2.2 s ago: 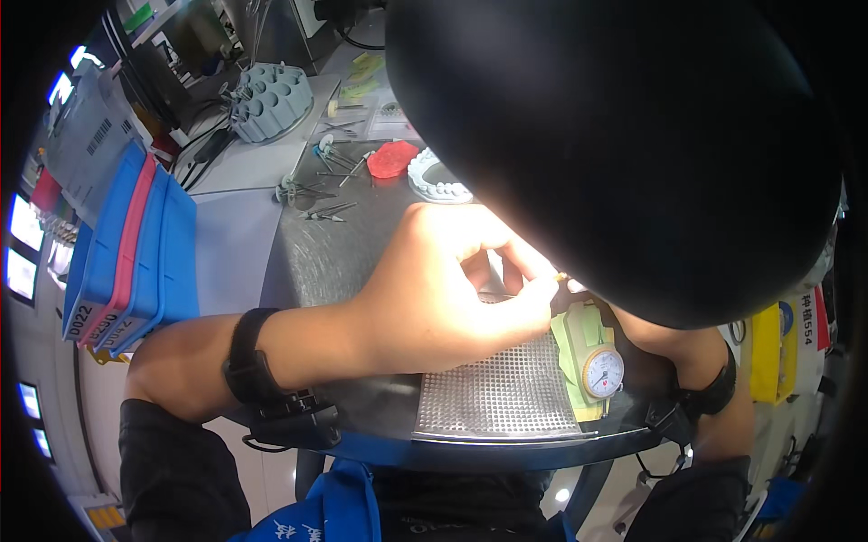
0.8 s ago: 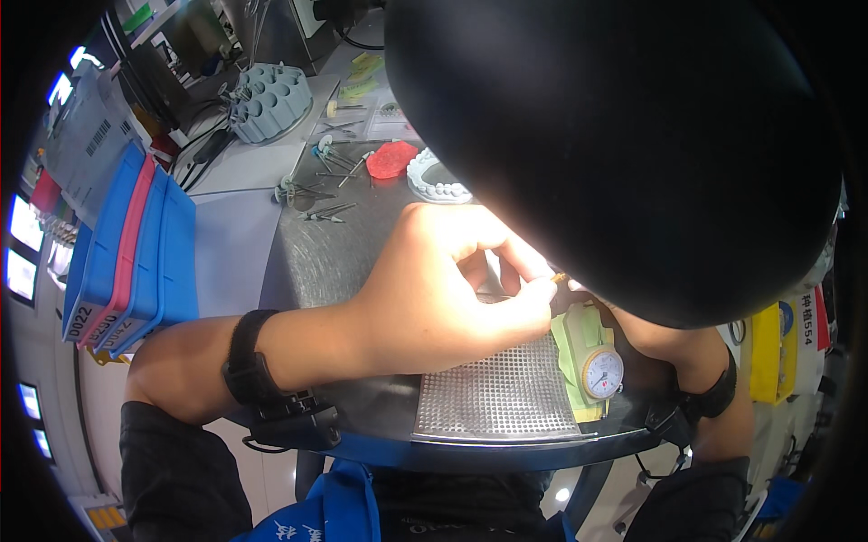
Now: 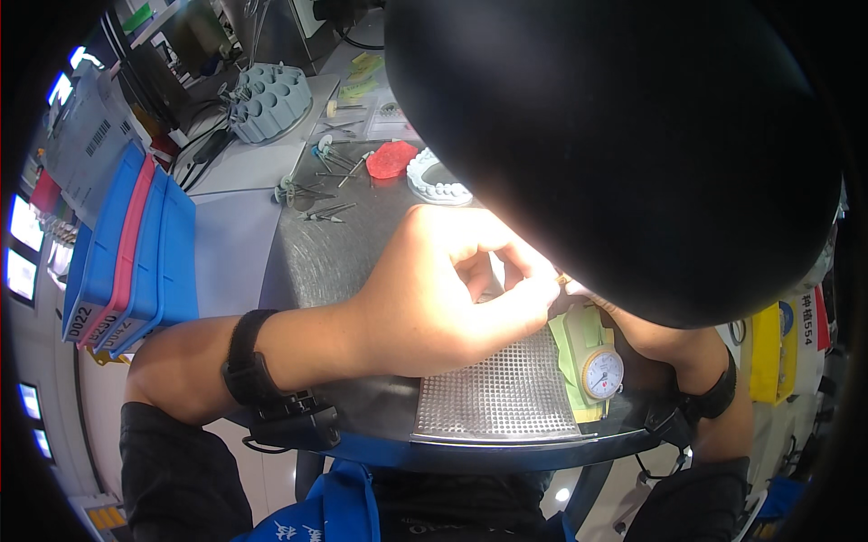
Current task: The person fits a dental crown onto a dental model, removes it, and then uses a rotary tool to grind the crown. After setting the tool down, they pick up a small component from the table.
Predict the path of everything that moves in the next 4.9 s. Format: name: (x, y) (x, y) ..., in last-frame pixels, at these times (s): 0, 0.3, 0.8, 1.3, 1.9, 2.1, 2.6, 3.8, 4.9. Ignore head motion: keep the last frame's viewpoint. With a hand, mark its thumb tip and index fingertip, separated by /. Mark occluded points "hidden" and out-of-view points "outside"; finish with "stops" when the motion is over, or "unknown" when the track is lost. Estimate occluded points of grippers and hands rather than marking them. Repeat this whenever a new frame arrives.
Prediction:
blue-gray dental arch model: (496, 275) (498, 271) (505, 275) (511, 281) (522, 288) (524, 290) (530, 294) (533, 298) hidden
left hand: (541, 305)/(544, 290) (544, 306)/(547, 281) (549, 312)/(546, 292) (555, 315)/(556, 301) (563, 321)/(565, 305) (565, 325)/(567, 307) (571, 326)/(573, 307) (577, 334)/(576, 307) (567, 329)/(567, 299)
right hand: (589, 295)/(580, 270) (591, 301)/(581, 279) (592, 311)/(586, 284) (594, 311)/(592, 282) (605, 320)/(604, 297) (603, 308)/(598, 285) (609, 327)/(610, 302) (619, 318)/(617, 298) (629, 307)/(614, 304)

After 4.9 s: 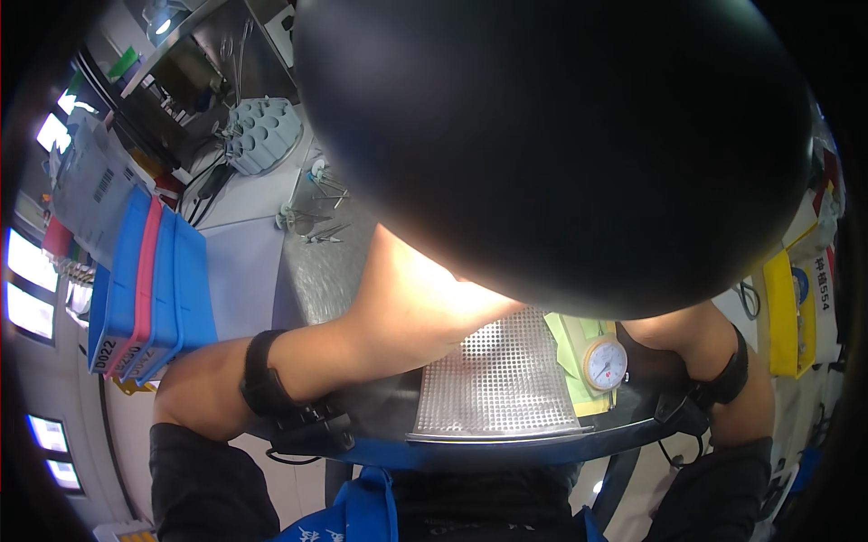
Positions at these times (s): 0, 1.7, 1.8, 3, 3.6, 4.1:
left hand: (529, 297)/(525, 266) (488, 282)/(495, 279) (489, 283)/(495, 279) (506, 279)/(512, 258) (487, 277)/(498, 268) (480, 273)/(487, 264)
right hand: (599, 268)/(578, 265) (583, 273)/(594, 215) (585, 278)/(594, 220) (582, 281)/(591, 256) (587, 269)/(596, 249) (588, 280)/(583, 258)

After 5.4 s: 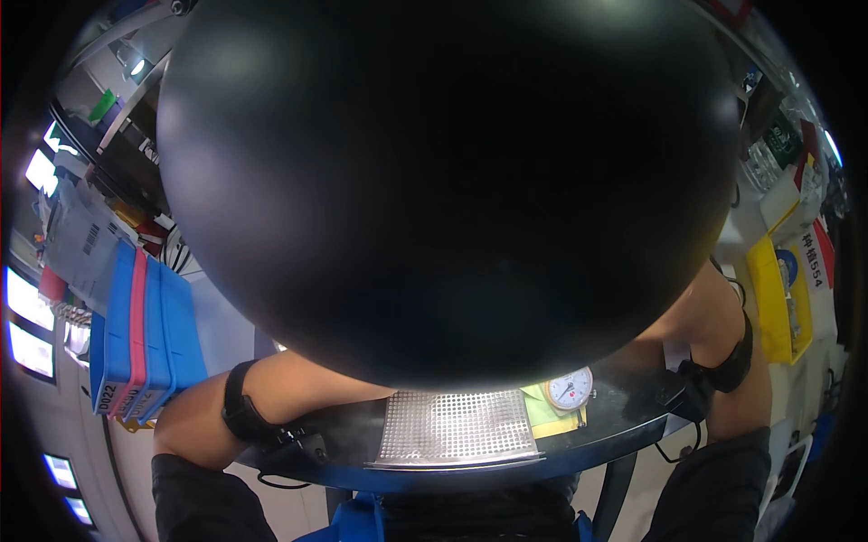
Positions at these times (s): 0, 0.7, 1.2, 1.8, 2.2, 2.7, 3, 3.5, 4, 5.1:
blue-gray dental arch model: hidden hidden hidden hidden (511, 282) (506, 276) (509, 290) (501, 288) (501, 321) hidden
small metal screwdriver: hidden hidden hidden hidden (576, 285) (581, 285) (577, 301) (585, 292) (553, 322) hidden
right hand: (571, 267)/(556, 250) (570, 254)/(553, 248) (558, 290)/(545, 274) (571, 318)/(552, 307) (609, 268)/(604, 275) (593, 275)/(602, 271) (586, 289)/(613, 297) (612, 268)/(597, 271) (576, 304)/(569, 300) (546, 330)/(529, 319)

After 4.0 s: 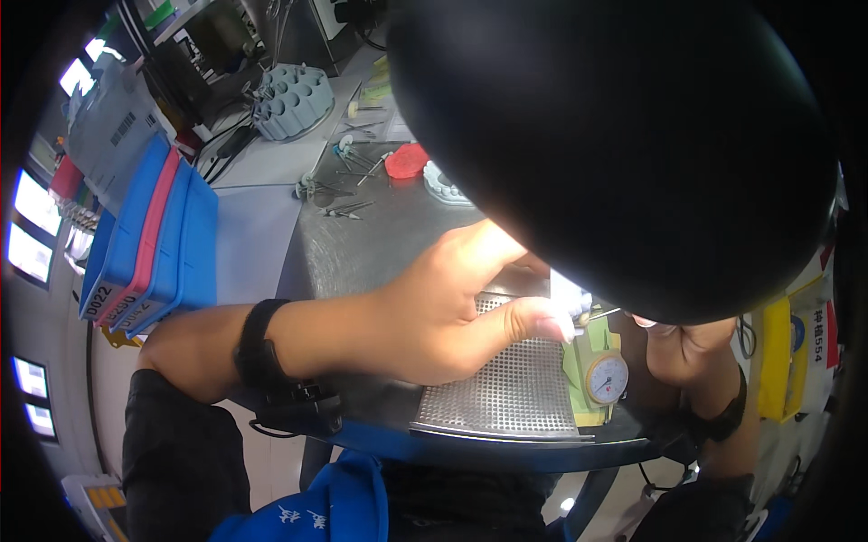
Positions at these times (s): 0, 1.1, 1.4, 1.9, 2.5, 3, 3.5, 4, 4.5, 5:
blue-gray dental arch model: (568, 298) hidden hidden hidden hidden hidden hidden (624, 354) (697, 391) (686, 394)
small ivory dental crown: hidden hidden hidden hidden hidden hidden hidden hidden (662, 341) (646, 349)
left hand: (547, 327)/(573, 284) (513, 322)/(543, 295) (533, 321)/(554, 296) (532, 333)/(574, 271) (528, 326)/(545, 291) (539, 331)/(549, 288) (551, 325)/(553, 284) (544, 333)/(567, 304) (543, 345)/(572, 316) (519, 357)/(570, 322)
right hand: (630, 301)/(625, 296) (598, 320)/(589, 305) (593, 323)/(587, 297) (603, 324)/(600, 285) (582, 334)/(589, 289) (580, 339)/(592, 297) (577, 335)/(592, 287) (601, 294)/(600, 256) (659, 360)/(724, 340) (675, 374)/(668, 350)

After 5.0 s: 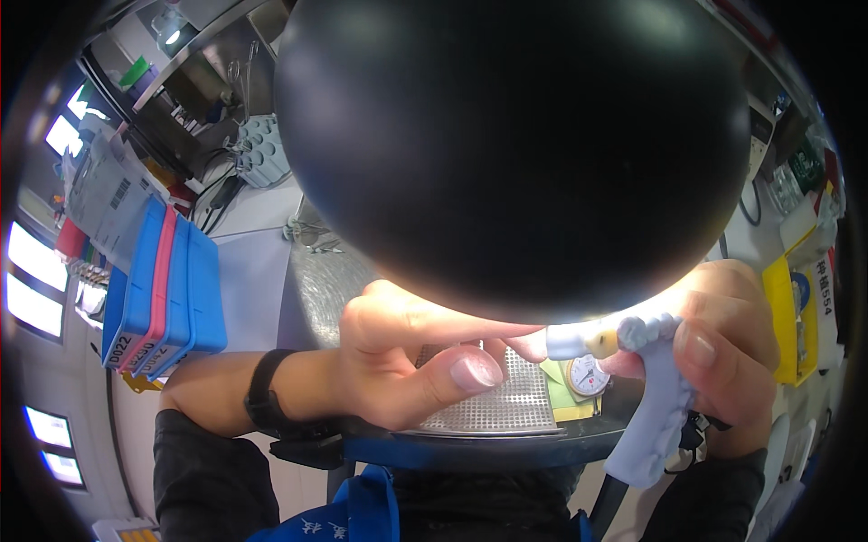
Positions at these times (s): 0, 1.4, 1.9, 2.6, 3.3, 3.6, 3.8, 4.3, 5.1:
blue-gray dental arch model: (655, 382) (562, 365) (562, 368) (558, 379) hidden hidden hidden hidden hidden
small ivory dental crown: (605, 341) (528, 323) (528, 327) hidden hidden hidden hidden hidden hidden
left hand: (484, 362)/(528, 324) (511, 339)/(522, 294) (507, 340)/(521, 290) (507, 338)/(514, 295) (455, 240)/(451, 220) (443, 243)/(458, 229) (449, 239)/(465, 226) (478, 275)/(491, 250) (495, 277)/(502, 220)
right hand: (639, 363)/(631, 340) (576, 339)/(580, 361) (580, 339)/(583, 371) (577, 333)/(582, 348) (583, 281)/(577, 264) (582, 242)/(576, 231) (587, 255)/(574, 246) (584, 269)/(565, 238) (583, 302)/(580, 267)

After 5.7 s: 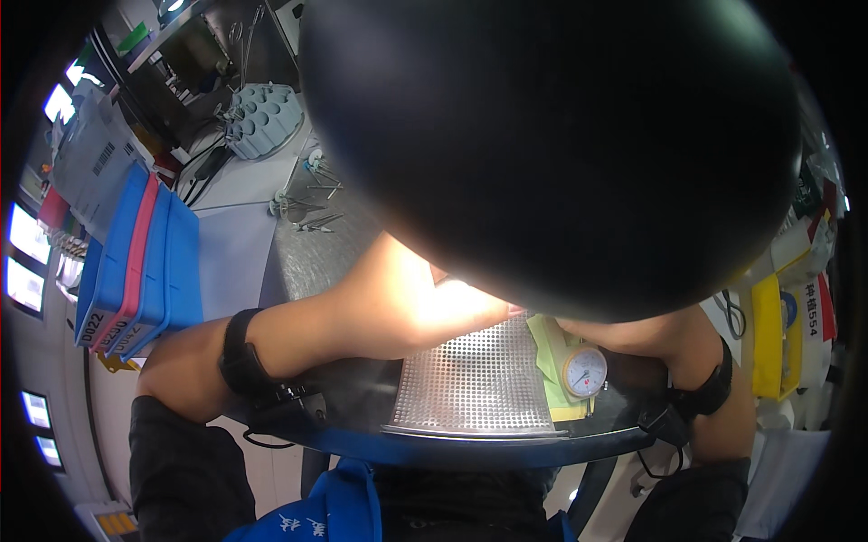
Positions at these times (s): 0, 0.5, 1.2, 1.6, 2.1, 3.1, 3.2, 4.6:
blue-gray dental arch model: hidden (541, 322) (562, 334) (575, 340) (579, 350) (645, 515) (647, 510) (643, 436)
white dental arch model: hidden hidden hidden hidden (595, 330) (694, 523) (695, 517) (684, 414)
left hand: (512, 315)/(524, 276) (508, 330)/(523, 289) (494, 292)/(496, 262) (513, 295)/(522, 254) (506, 316)/(529, 263) (595, 421)/(582, 393) (587, 401)/(563, 378) (561, 454)/(609, 353)
right hand: (556, 310)/(562, 279) (556, 299)/(564, 268) (580, 304)/(582, 275) (575, 321)/(563, 283) (575, 312)/(582, 279) (561, 410)/(640, 394) (550, 401)/(627, 385) (631, 423)/(723, 395)

